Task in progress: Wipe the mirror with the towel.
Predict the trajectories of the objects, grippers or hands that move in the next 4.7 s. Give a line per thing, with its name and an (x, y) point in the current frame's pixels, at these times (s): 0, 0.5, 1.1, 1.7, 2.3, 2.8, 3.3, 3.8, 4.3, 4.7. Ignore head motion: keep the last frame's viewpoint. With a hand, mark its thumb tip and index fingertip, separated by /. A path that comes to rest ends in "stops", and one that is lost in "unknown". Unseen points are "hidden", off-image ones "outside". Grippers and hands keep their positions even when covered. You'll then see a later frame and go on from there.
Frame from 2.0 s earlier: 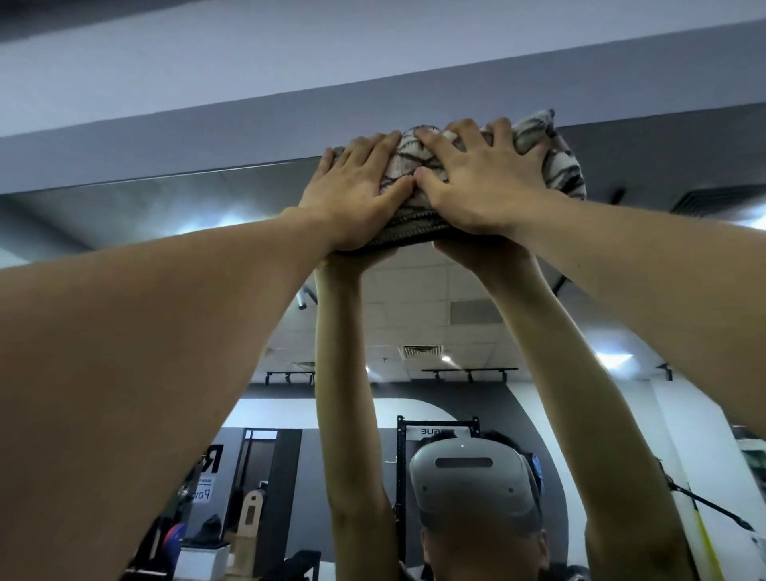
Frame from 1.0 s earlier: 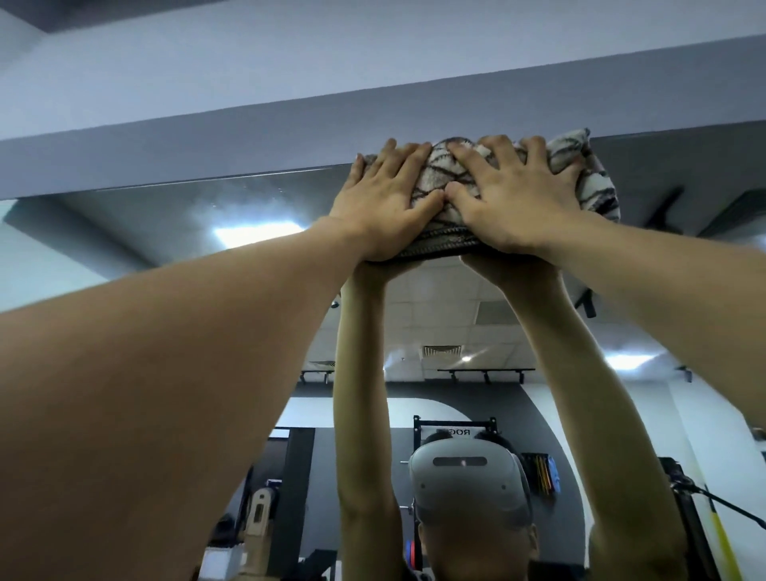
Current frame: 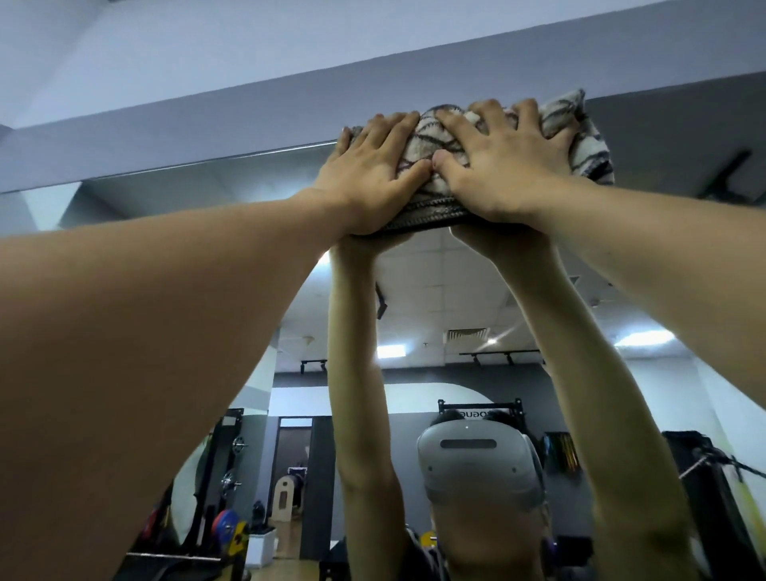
folded patterned towel: (469, 165) (460, 166) (282, 190) (194, 198) (122, 208) (17, 221) outside outside outside outside
left hand: (430, 160)/(415, 115) (412, 162)/(402, 118) (232, 187)/(240, 144) (137, 194)/(158, 154) (69, 205)/(92, 164) outside outside outside outside outside
right hand: (437, 147)/(445, 104) (425, 149)/(436, 105) (240, 176)/(260, 136) (152, 185)/(172, 147) (78, 196)/(105, 160) outside outside outside outside outside

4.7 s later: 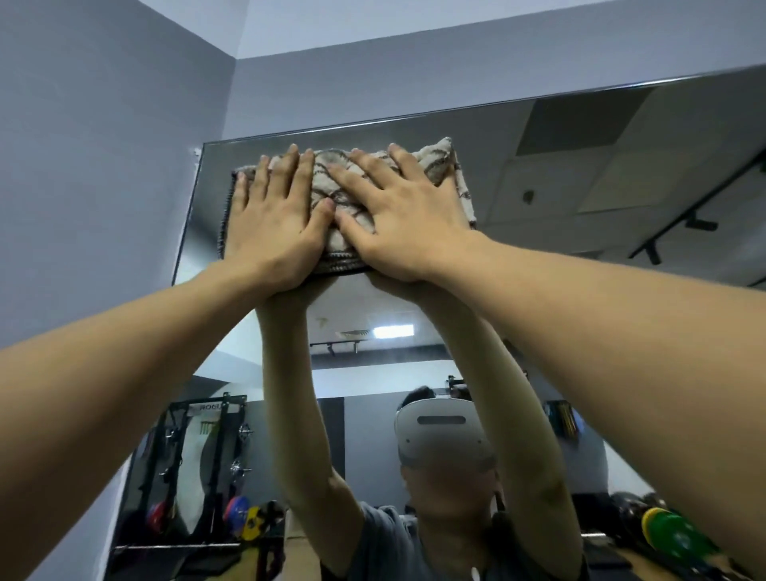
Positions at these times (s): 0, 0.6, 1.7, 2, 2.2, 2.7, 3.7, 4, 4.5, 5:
folded patterned towel: (347, 212) (566, 185) (693, 174) outside outside outside outside outside outside outside
left hand: (323, 197)/(306, 148) (554, 175)/(508, 125) (697, 168)/(635, 115) outside/(753, 100) outside outside outside outside outside outside
right hand: (340, 204)/(333, 150) (588, 173)/(556, 120) (732, 168)/(697, 111) outside outside outside outside outside outside outside

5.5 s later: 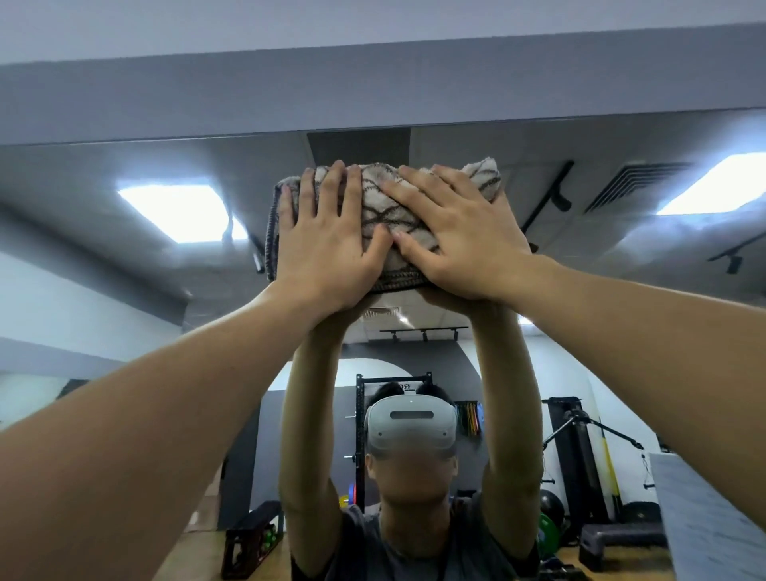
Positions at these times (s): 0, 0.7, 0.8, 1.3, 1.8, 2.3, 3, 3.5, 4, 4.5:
folded patterned towel: (387, 228) (488, 218) (514, 218) (646, 206) (701, 199) outside outside outside outside outside
left hand: (381, 222)/(351, 166) (484, 215)/(443, 160) (517, 214)/(472, 159) (655, 203)/(600, 150) (720, 196)/(664, 141) outside outside outside outside outside
right hand: (400, 227)/(390, 168) (508, 219)/(486, 163) (544, 216)/(517, 162) (678, 197)/(652, 144) (746, 191)/(719, 137) outside outside outside outside outside

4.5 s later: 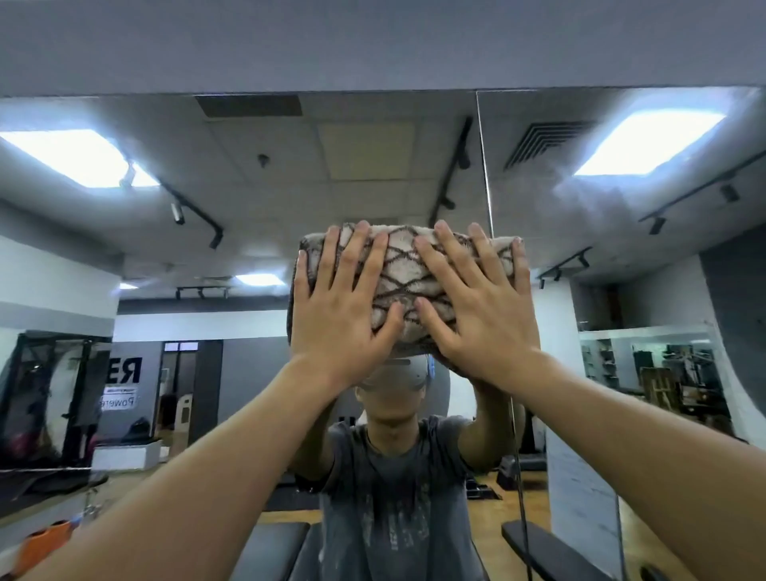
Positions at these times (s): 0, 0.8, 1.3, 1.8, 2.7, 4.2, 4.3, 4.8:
folded patterned towel: (407, 291) (327, 243) (237, 352) (235, 188) (172, 311) (59, 272) (53, 234) (5, 218)
left hand: (398, 302)/(375, 233) (313, 250)/(291, 189) (221, 362)/(207, 288) (208, 186)/(204, 128) (148, 317)/(137, 247) (27, 281)/(31, 216) (9, 237)/(18, 176) outside
right hand: (422, 299)/(427, 238) (332, 244)/(339, 187) (245, 359)/(258, 291) (233, 183)/(247, 128) (176, 313)/(188, 251) (57, 275)/(77, 215) (43, 232)/(62, 174) outside/(28, 168)

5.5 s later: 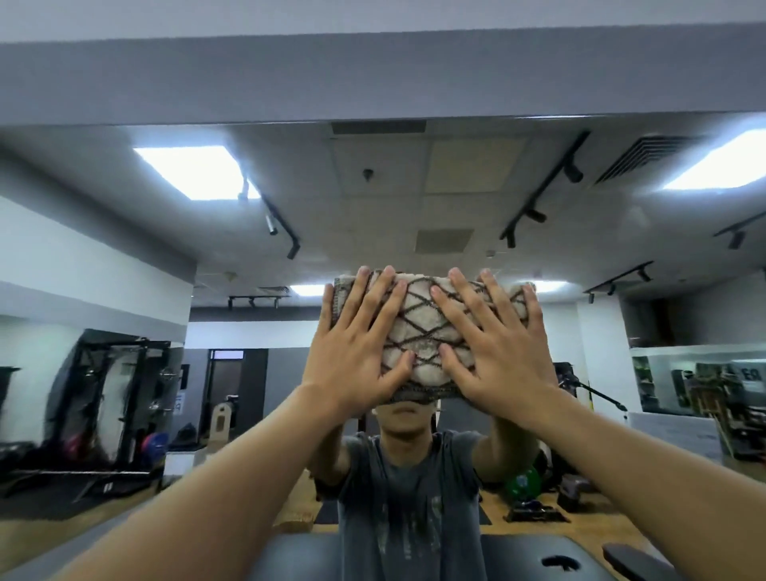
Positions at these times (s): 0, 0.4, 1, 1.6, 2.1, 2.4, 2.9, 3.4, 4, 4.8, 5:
folded patterned towel: (431, 337) (375, 212) (298, 350) (208, 236) (162, 292) (138, 412) (106, 251) (30, 262) (268, 366) outside outside
left hand: (407, 343)/(393, 276) (354, 219)/(348, 166) (266, 368)/(258, 301) (178, 239)/(179, 183) (140, 295)/(137, 237) (121, 427)/(109, 356) (78, 252)/(76, 199) (8, 265)/(5, 209) (249, 377)/(235, 304) outside outside
right hand: (438, 339)/(438, 280) (386, 214)/(391, 166) (306, 365)/(315, 306) (212, 234)/(224, 187) (168, 302)/(182, 250) (151, 428)/(162, 361) (99, 251)/(120, 205) (33, 273)/(40, 226) (270, 371)/(298, 319) outside outside

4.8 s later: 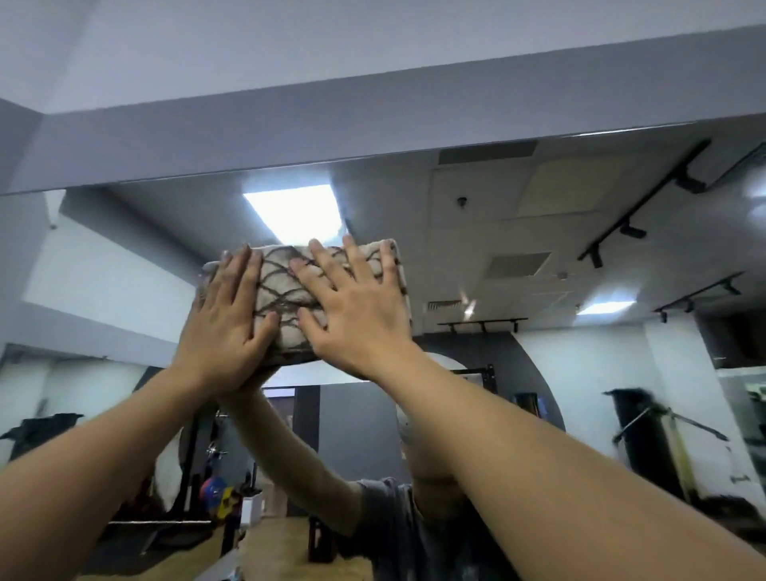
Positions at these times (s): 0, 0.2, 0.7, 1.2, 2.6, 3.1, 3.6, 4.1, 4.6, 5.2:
folded patterned towel: (302, 304) (273, 377) (361, 278) (323, 366) (81, 449) (55, 326) outside outside (99, 291) outside
left hand: (271, 319)/(253, 263) (251, 396)/(233, 329) (338, 286)/(318, 227) (292, 387)/(276, 318) (42, 468)/(46, 390) (17, 336)/(22, 277) outside outside (64, 308)/(65, 255) outside/(22, 494)
right hand: (298, 318)/(296, 264) (282, 400)/(279, 339) (367, 281)/(366, 234) (324, 392)/(327, 328) (75, 477)/(95, 402) (40, 331)/(58, 277) outside (6, 567)/(11, 489) (94, 309)/(111, 263) outside/(90, 515)

